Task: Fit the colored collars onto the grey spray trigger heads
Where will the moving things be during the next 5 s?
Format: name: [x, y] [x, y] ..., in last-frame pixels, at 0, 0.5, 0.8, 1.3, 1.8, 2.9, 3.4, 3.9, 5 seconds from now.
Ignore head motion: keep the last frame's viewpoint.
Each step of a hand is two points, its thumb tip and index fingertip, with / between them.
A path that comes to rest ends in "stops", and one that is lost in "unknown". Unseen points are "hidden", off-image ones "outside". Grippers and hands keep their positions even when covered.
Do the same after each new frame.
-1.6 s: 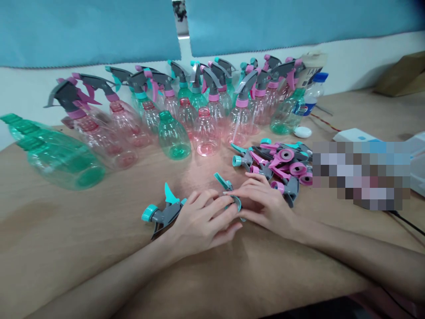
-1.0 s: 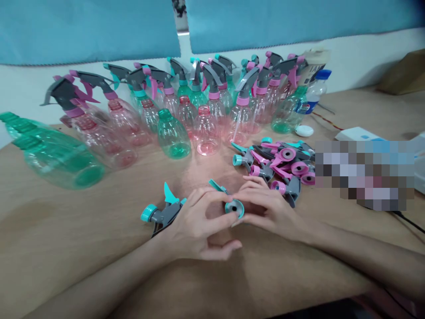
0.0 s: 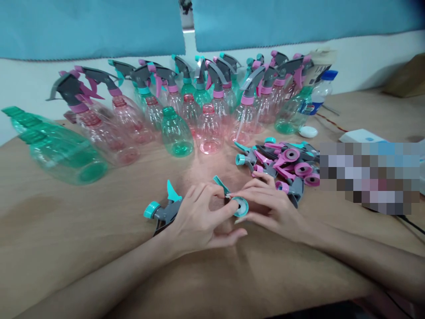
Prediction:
grey spray trigger head with teal collar: [234, 200] [233, 202] [233, 201] [233, 200] [260, 187] hidden hidden hidden hidden
grey spray trigger head with teal collar: [167, 210] [167, 210] [167, 210] [167, 210] [177, 209] [174, 204] [230, 195] [233, 195] [238, 196]
left hand: [244, 231]/[237, 207] [242, 227]/[238, 207] [244, 233]/[242, 211] [238, 221]/[237, 206] [189, 205]/[189, 193] [170, 215]/[170, 200] [232, 203]/[227, 190] [238, 210]/[229, 196] [240, 215]/[242, 201]
right hand: [239, 218]/[230, 201] [240, 215]/[230, 201] [240, 215]/[230, 201] [239, 214]/[229, 199] [252, 199]/[249, 177] [282, 197]/[274, 192] [235, 219]/[229, 195] [236, 208]/[232, 194] [238, 209]/[233, 197]

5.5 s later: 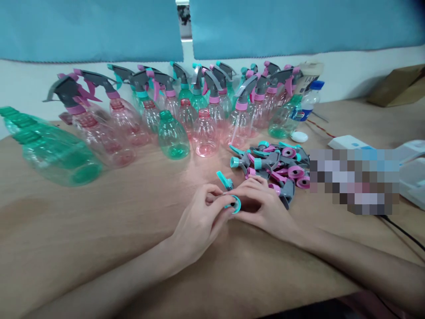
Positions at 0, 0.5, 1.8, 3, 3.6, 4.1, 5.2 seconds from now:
left hand: [229, 210]/[236, 204] [228, 210]/[230, 208] [225, 210]/[225, 216] [219, 200]/[222, 197] [232, 211]/[235, 211] [228, 208]/[229, 208] [231, 218]/[234, 202]

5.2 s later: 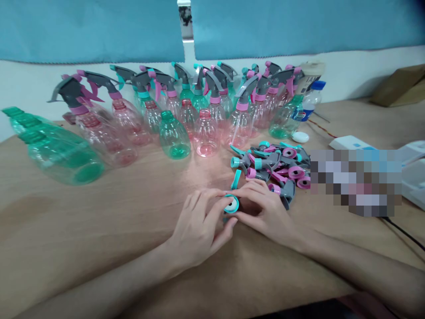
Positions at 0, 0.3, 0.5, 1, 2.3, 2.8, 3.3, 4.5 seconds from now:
grey spray trigger head with teal collar: [232, 199] [233, 195] [232, 197] [232, 198] [231, 199] [230, 199] [241, 188] hidden
left hand: [231, 217]/[234, 201] [233, 222]/[238, 207] [232, 221]/[235, 209] [231, 219]/[233, 212] [227, 215]/[227, 205] [229, 217]/[230, 201] [210, 201]/[216, 199] [219, 205]/[219, 209]
right hand: [231, 211]/[227, 197] [232, 209]/[227, 195] [231, 209]/[227, 196] [231, 210]/[228, 197] [231, 211]/[223, 197] [230, 209]/[221, 196] [238, 199]/[236, 182] [277, 164]/[273, 141]

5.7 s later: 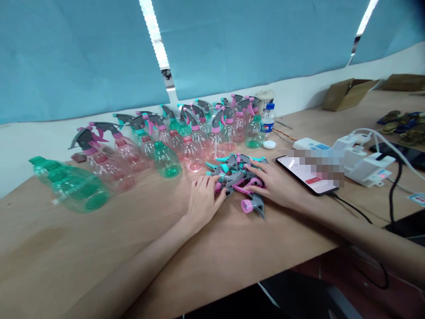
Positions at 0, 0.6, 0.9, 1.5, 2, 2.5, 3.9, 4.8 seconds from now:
grey spray trigger head with pink collar: [226, 187] [222, 193] [215, 200] [213, 220] [191, 215] [192, 218] [204, 208] [202, 209]
left hand: [224, 189]/[222, 180] [216, 197]/[219, 191] [209, 204]/[211, 198] [208, 231]/[207, 220] [192, 221]/[188, 213] [193, 225]/[198, 216] [197, 222]/[202, 211] [197, 222]/[202, 214]
right hand: [246, 189]/[243, 168] [234, 207]/[228, 187] [232, 204]/[225, 184] [229, 200]/[224, 195] [225, 204]/[214, 205] [200, 217]/[188, 211] [205, 218]/[196, 207] [200, 220]/[195, 209]

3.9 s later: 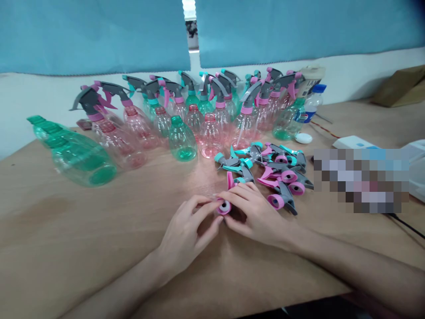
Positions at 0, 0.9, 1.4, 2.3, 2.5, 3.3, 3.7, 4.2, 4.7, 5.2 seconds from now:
small white ring gasket: [224, 207] [222, 208] [220, 207] [217, 211] [217, 212] [216, 212] [215, 212] [211, 201] [208, 199] [207, 202]
left hand: [217, 218]/[224, 205] [217, 218]/[224, 209] [216, 218]/[220, 212] [214, 212]/[216, 216] [213, 211]/[215, 218] [209, 210]/[214, 219] [204, 209]/[209, 215] [210, 204]/[213, 207] [211, 202]/[209, 196] [207, 201]/[212, 206]

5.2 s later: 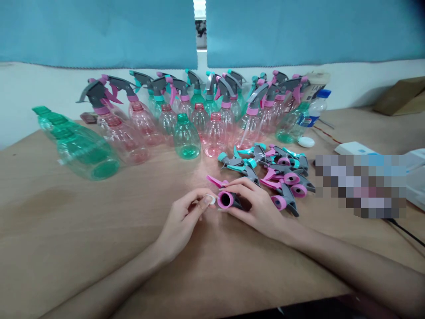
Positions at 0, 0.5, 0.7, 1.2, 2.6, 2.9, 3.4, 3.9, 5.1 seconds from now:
grey spray trigger head with pink collar: [228, 198] [224, 210] [224, 208] [224, 204] [225, 206] [225, 206] [225, 209] [225, 209] [222, 213]
small white ring gasket: [211, 199] [220, 212] [222, 210] [224, 206] hidden hidden [227, 213] [225, 213] [222, 217]
left hand: [211, 198]/[216, 204] [221, 214]/[222, 201] [216, 213]/[216, 200] [224, 227]/[231, 217] [227, 228]/[231, 218] [226, 227]/[232, 220] [225, 229]/[231, 221] [221, 221]/[227, 210] [224, 225]/[221, 213]
right hand: [227, 207]/[222, 196] [221, 222]/[216, 205] [222, 221]/[218, 205] [224, 215]/[221, 205] [223, 223]/[218, 205] [224, 222]/[218, 205] [225, 226]/[219, 207] [225, 225]/[220, 207] [223, 226]/[218, 211]

